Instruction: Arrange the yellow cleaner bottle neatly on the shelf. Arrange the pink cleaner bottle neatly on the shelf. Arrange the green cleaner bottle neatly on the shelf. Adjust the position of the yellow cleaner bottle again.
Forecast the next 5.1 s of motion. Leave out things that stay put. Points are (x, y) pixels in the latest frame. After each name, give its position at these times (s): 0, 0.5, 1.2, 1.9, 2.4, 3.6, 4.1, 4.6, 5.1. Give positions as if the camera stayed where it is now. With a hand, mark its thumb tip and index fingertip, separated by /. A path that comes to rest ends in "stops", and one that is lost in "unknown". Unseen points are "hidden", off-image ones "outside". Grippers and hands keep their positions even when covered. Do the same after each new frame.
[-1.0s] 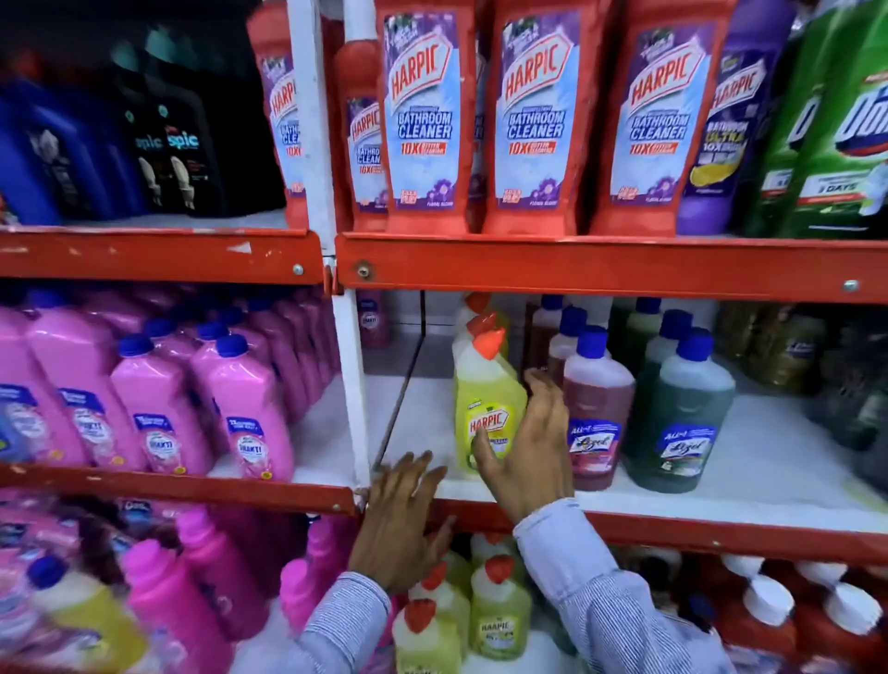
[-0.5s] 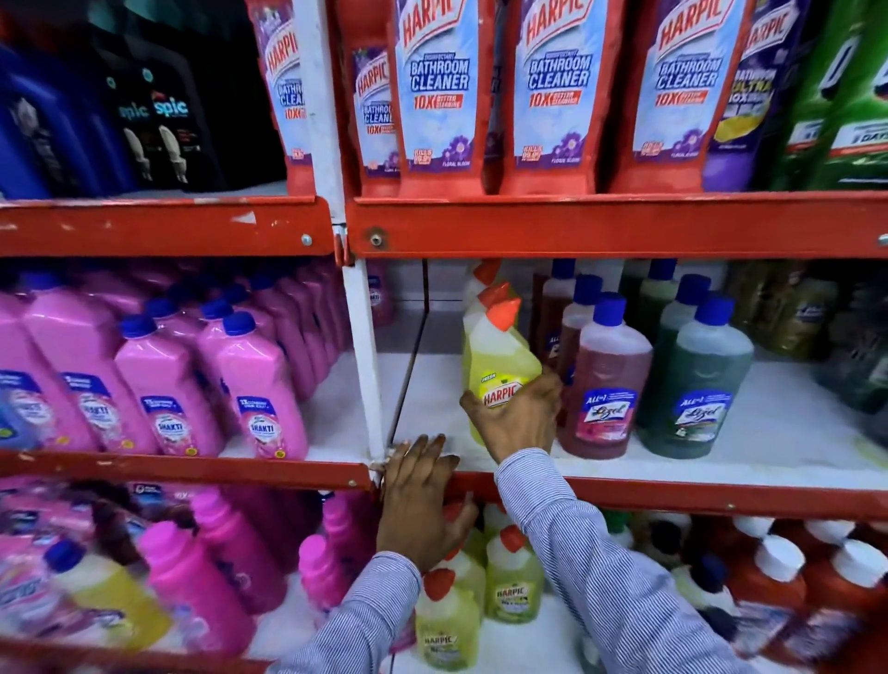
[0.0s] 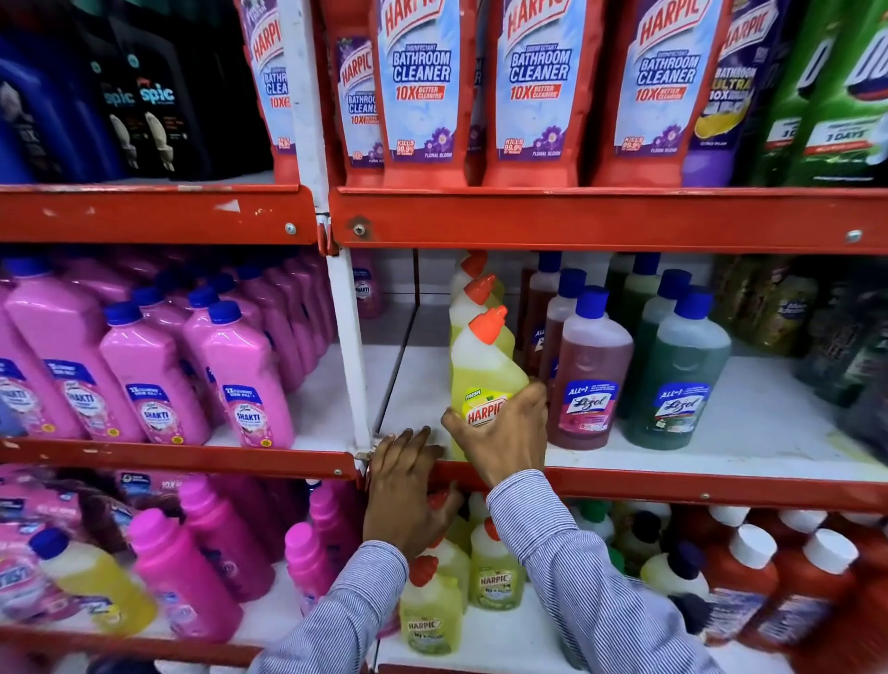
pink Lizol cleaner bottle: (588, 375) (588, 375) (597, 388) (599, 394) (599, 394) (599, 394) (599, 394) (599, 394) (576, 394)
green Lizol cleaner bottle: (677, 375) (677, 375) (677, 375) (682, 372) (687, 388) (698, 394) stops
left hand: (455, 492)/(439, 458) (459, 488)/(441, 458) (466, 483)/(445, 456) (462, 485)/(444, 458) (464, 484)/(443, 459) (479, 458)/(465, 419) (477, 458)/(462, 419) (573, 458)/(558, 430) (578, 452)/(556, 422)
right hand: (446, 413)/(515, 395) (545, 419)/(606, 394) (549, 432)/(617, 418) (631, 403)/(704, 386) (635, 418)/(705, 409) (518, 460)/(509, 420) (515, 462)/(510, 417) (598, 472)/(623, 422) (599, 470)/(609, 412)

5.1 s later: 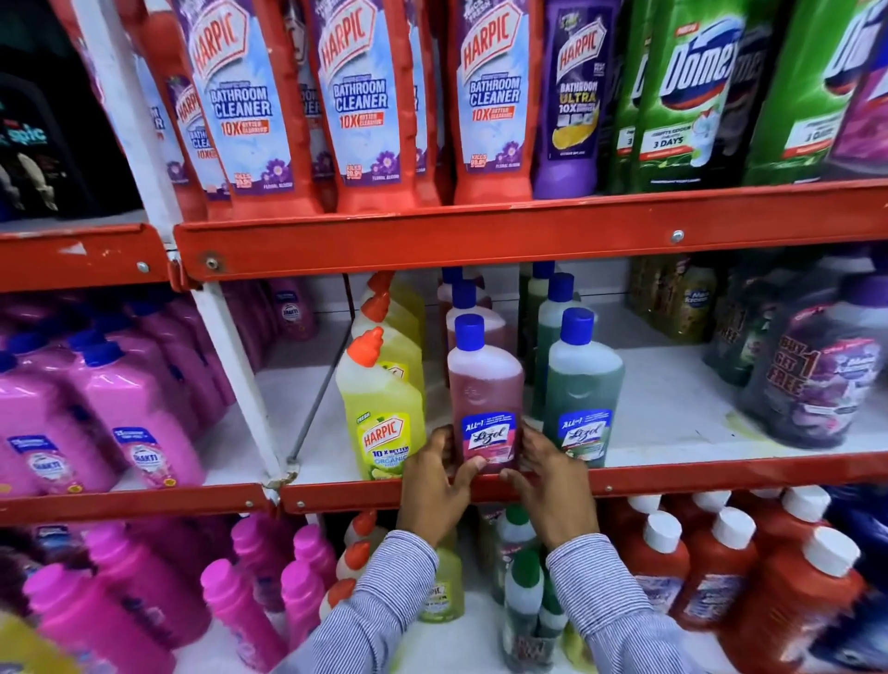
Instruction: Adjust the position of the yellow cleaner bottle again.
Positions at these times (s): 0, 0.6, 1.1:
pink Lizol cleaner bottle: (486, 400) (449, 397) (449, 397)
green Lizol cleaner bottle: (580, 396) (580, 396) (607, 394)
left hand: (483, 459)/(463, 431) (496, 458)/(489, 437) (583, 448)/(556, 433)
right hand: (502, 475)/(509, 416) (579, 451)/(590, 418) (614, 454)/(609, 410)

